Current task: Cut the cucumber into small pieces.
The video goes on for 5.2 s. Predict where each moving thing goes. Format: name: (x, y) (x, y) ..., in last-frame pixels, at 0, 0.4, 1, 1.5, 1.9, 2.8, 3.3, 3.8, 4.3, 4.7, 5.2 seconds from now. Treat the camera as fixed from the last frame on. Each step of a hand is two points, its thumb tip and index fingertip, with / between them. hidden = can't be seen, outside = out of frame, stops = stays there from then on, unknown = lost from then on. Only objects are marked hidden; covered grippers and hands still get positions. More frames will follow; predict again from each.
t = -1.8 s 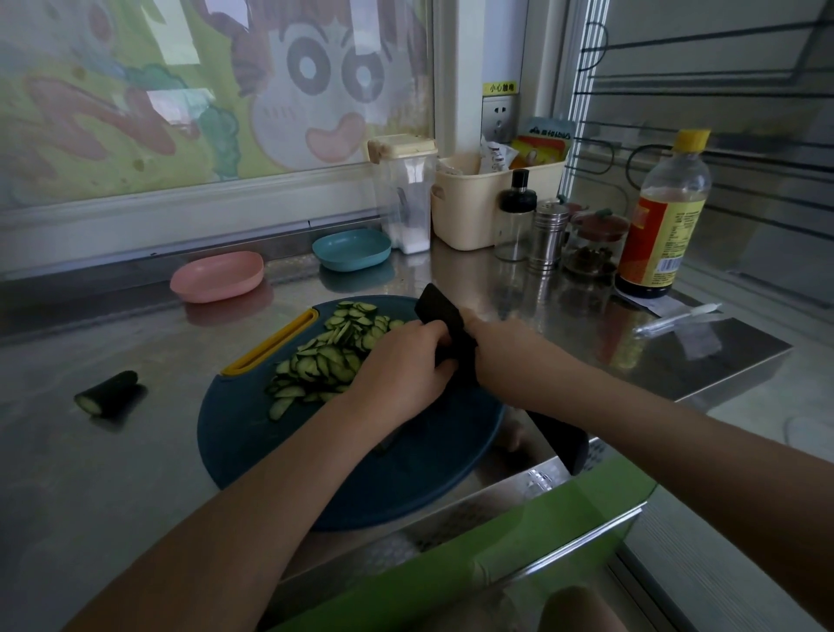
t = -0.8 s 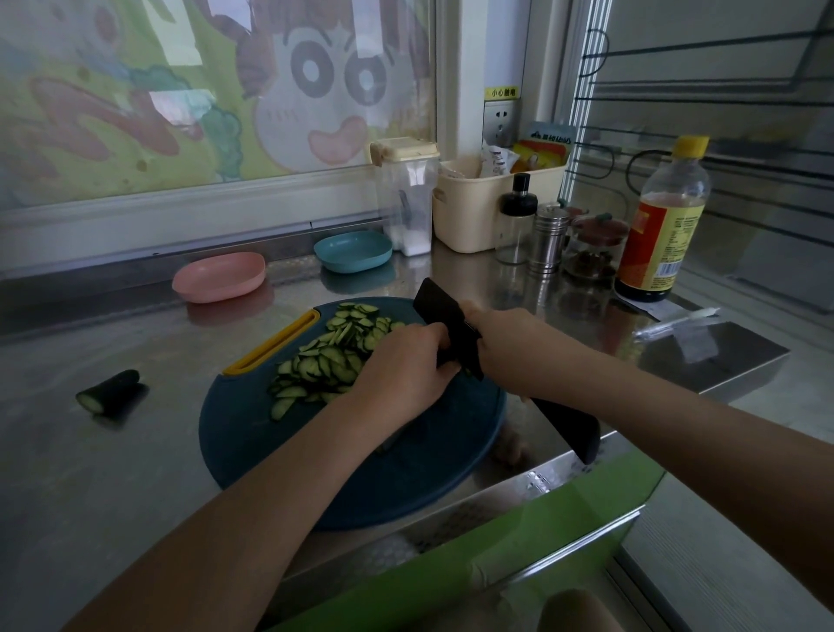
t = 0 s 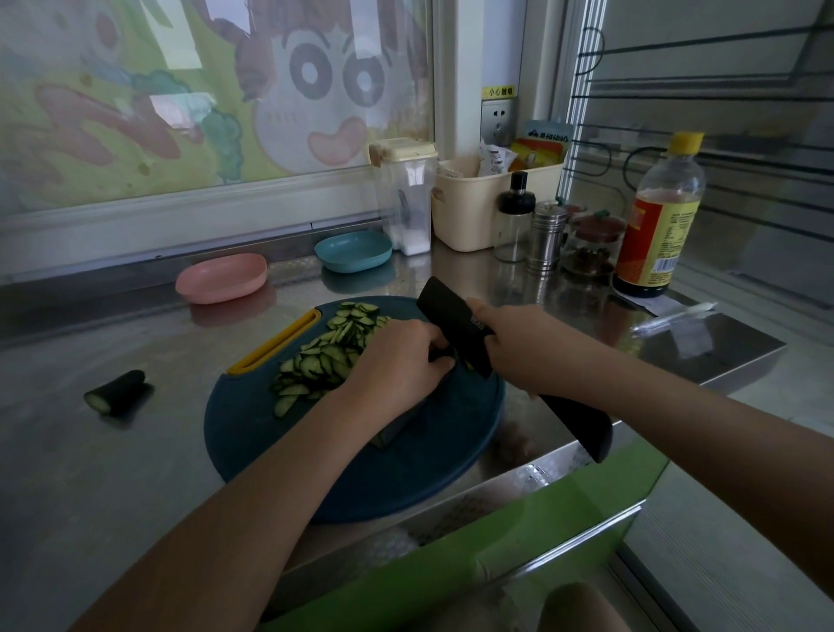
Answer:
black kitchen knife: (474, 339) (475, 338) (462, 347) (473, 346) (475, 344) (454, 350) (469, 348) (462, 349) (446, 345) (464, 346) (463, 349)
long cucumber piece: (412, 397) (413, 396) (411, 400) (410, 403) (409, 407) (408, 407) (405, 409) stops
left hand: (452, 352)/(451, 337) (452, 352)/(451, 335) (449, 352)/(447, 356) (451, 355)/(444, 360) (451, 356)/(447, 358) (452, 353)/(448, 353) (449, 362)/(446, 360) (449, 358)/(440, 366) (444, 356)/(429, 371) (448, 365)/(446, 361) (448, 364)/(443, 356)
right hand: (489, 335)/(462, 302) (489, 332)/(462, 306) (473, 345)/(452, 310) (487, 345)/(461, 311) (491, 341)/(460, 307) (467, 358)/(451, 318) (481, 347)/(465, 309) (472, 348)/(463, 320) (458, 359)/(455, 313) (478, 345)/(464, 322) (477, 347)/(462, 333)

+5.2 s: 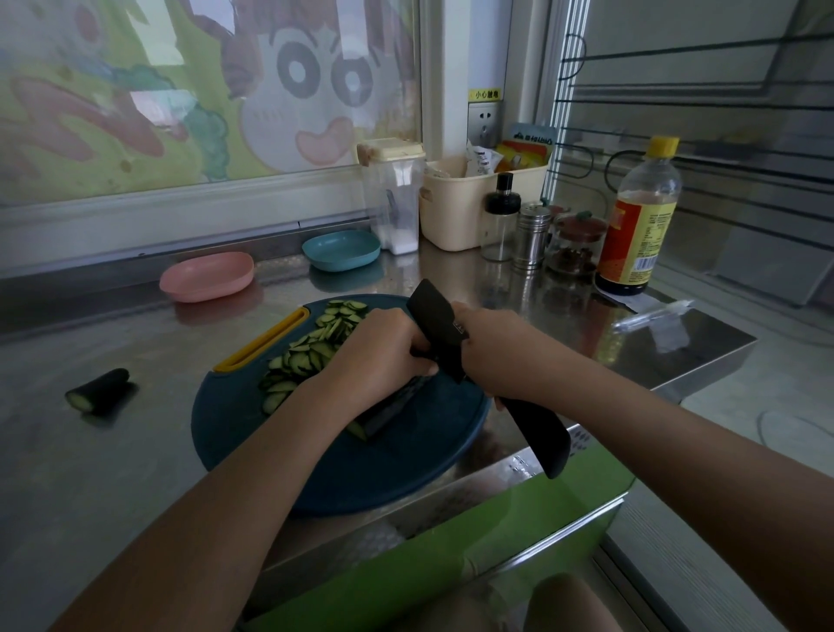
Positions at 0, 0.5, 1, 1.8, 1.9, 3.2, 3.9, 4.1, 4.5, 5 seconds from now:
black kitchen knife: (451, 344) (437, 343) (452, 343) (436, 347) (434, 346) (425, 341) (439, 346) (438, 347) (428, 348) (451, 300)
long cucumber piece: (390, 407) (388, 406) (384, 407) (384, 404) (382, 406) (382, 407) (381, 403) (380, 403) (373, 409) (368, 414)
left hand: (436, 360)/(432, 352) (436, 354)/(423, 361) (433, 368)/(431, 356) (433, 364)/(432, 366) (430, 367)/(431, 370) (423, 361)/(412, 379) (429, 377)/(433, 361) (427, 376)/(432, 366) (424, 387)/(432, 376) (400, 323)/(387, 243)
right hand: (465, 342)/(450, 328) (446, 355)/(443, 313) (465, 343)/(449, 324) (447, 361)/(443, 312) (446, 368)/(442, 312) (437, 364)/(443, 308) (455, 351)/(446, 328) (453, 352)/(446, 327) (435, 369)/(439, 331) (468, 298)/(464, 271)

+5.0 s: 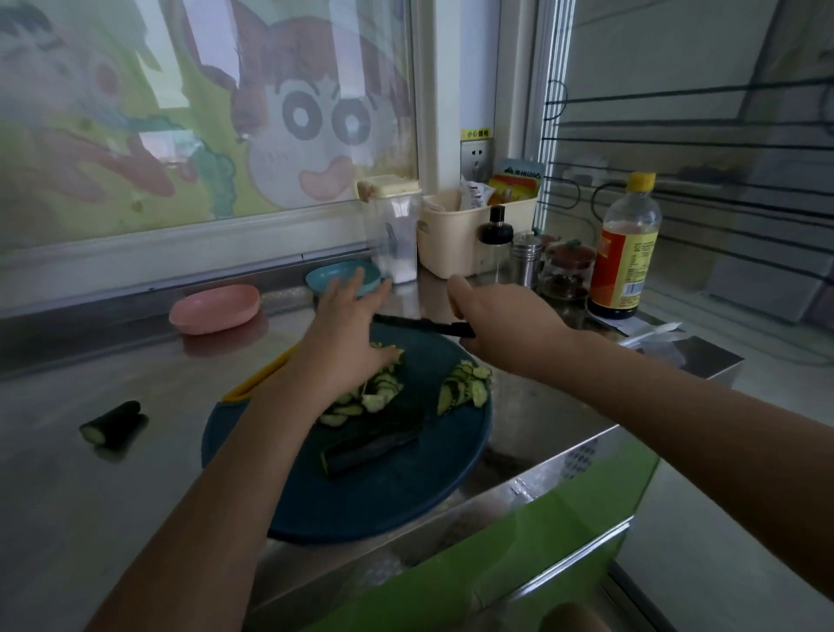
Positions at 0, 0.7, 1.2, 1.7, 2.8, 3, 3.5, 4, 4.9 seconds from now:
black kitchen knife: (450, 328) (433, 324) (507, 311) (502, 326) (504, 327) (503, 326) (492, 326) (489, 333) (485, 350)
long cucumber piece: (373, 444) (373, 444) (373, 444) (373, 444) (373, 444) (373, 444) (387, 434) (433, 378) (436, 378)
handful of cucumber slices: (464, 387) (464, 387) (464, 387) (473, 378) (376, 352) (382, 355) hidden hidden hidden
left hand: (402, 352)/(388, 276) (438, 364)/(431, 293) (391, 352)/(363, 315) (507, 393)/(506, 338) (391, 336)/(394, 332) (382, 338)/(388, 328) (411, 441)/(410, 410) (462, 373)/(437, 361) (462, 359)/(451, 337)
right hand: (466, 326)/(461, 301) (460, 324)/(444, 309) (509, 315)/(521, 297) (503, 331)/(520, 318) (504, 327)/(521, 316) (503, 329)/(516, 316) (497, 333)/(505, 331) (488, 336)/(487, 319) (489, 344)/(460, 307)

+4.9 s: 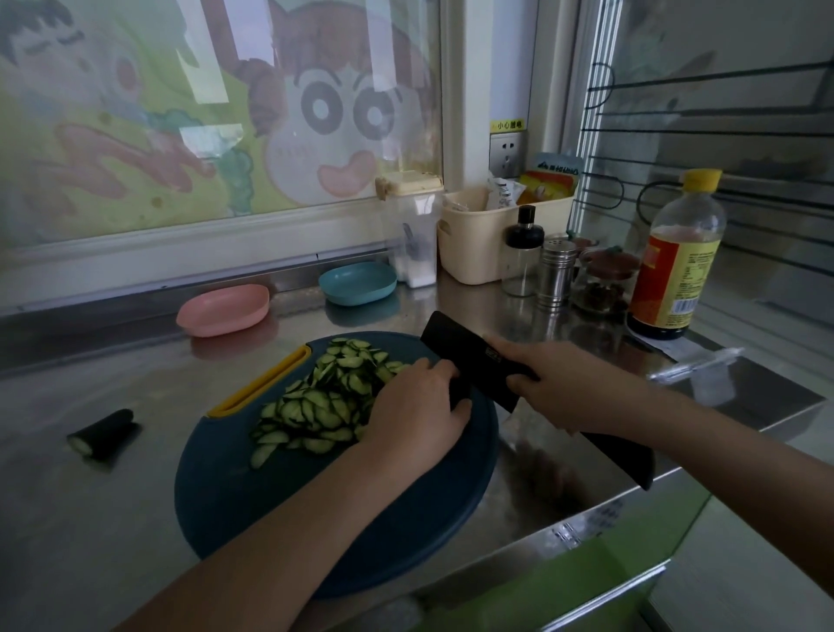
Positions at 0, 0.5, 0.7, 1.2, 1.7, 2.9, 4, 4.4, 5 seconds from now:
black kitchen knife: (502, 374) (504, 373) (502, 375) (481, 380) (496, 370) (483, 376) (473, 374) (484, 373) (466, 375)
left hand: (474, 384)/(464, 356) (473, 387)/(462, 359) (473, 390)/(462, 362) (473, 395)/(464, 371) (471, 393)/(460, 370) (471, 396)/(459, 375) (469, 400)/(456, 380) stops
right hand: (506, 368)/(476, 323) (509, 369)/(474, 325) (507, 370)/(475, 326) (492, 376)/(461, 339) (507, 368)/(472, 333) (499, 379)/(468, 346) (488, 384)/(455, 353) (501, 373)/(465, 338) (477, 385)/(458, 357)

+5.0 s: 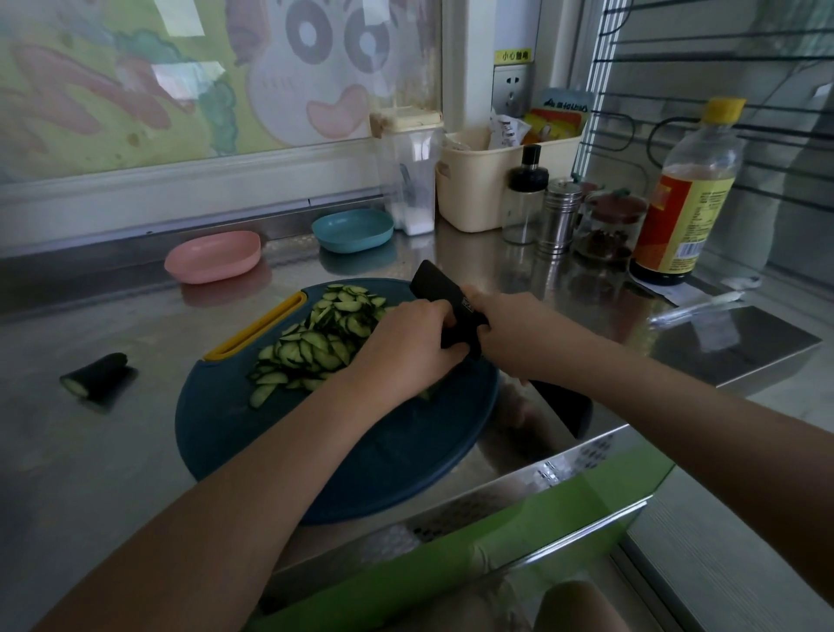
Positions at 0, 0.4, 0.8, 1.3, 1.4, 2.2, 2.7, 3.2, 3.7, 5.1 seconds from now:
black kitchen knife: (467, 318) (485, 319) (487, 313) (476, 315) (469, 317) (485, 320) (486, 319) (480, 325) (456, 323) (461, 326)
long cucumber piece: (439, 360) (437, 360) (438, 360) (438, 361) (437, 362) (432, 367) (432, 365) (432, 367) stops
right hand: (479, 327)/(459, 300) (502, 321)/(466, 284) (506, 315)/(466, 277) (488, 321)/(466, 285) (479, 324)/(462, 290) (505, 319)/(465, 283) (503, 320)/(469, 295) (495, 332)/(470, 292) (470, 342)/(456, 300) (474, 341)/(460, 294)

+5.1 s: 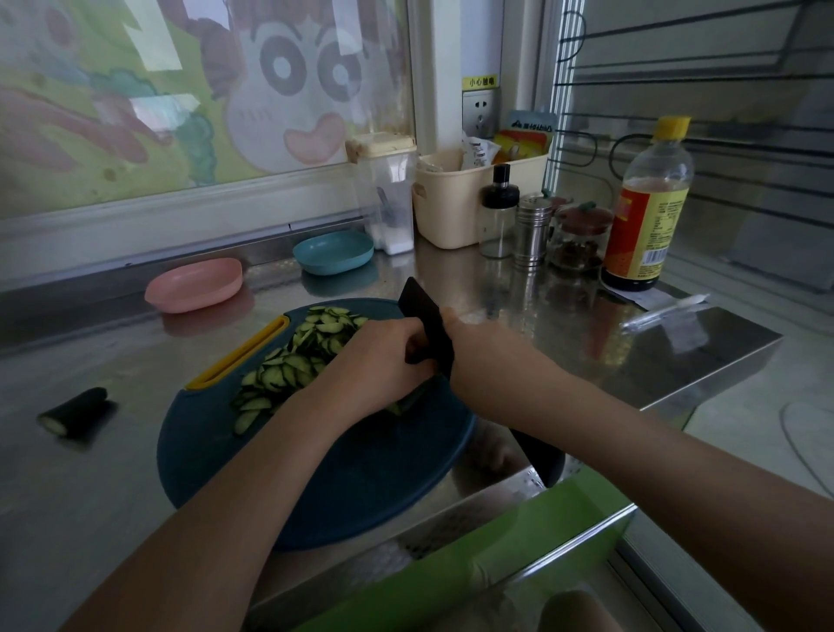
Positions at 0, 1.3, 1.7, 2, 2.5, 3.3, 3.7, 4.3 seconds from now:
black kitchen knife: (440, 341) (435, 342) (432, 348) (441, 287) (438, 294) (507, 283) (507, 294) (474, 337)
long cucumber piece: (412, 390) (409, 392) (392, 424) stops
handful of cucumber slices: hidden hidden hidden (454, 364) (454, 364) (455, 358) (388, 340) hidden
left hand: (438, 361)/(434, 348) (434, 360)/(424, 359) (432, 402)/(426, 385) (373, 284)/(368, 247) (432, 343)/(424, 276) (481, 376)/(474, 330) (405, 343)/(404, 330) (357, 342)/(350, 334)
right hand: (453, 355)/(437, 310) (448, 360)/(440, 322) (437, 355)/(431, 328) (449, 293)/(451, 261) (449, 293)/(442, 264) (516, 296)/(542, 272) (509, 306)/(536, 286) (473, 346)/(500, 327)

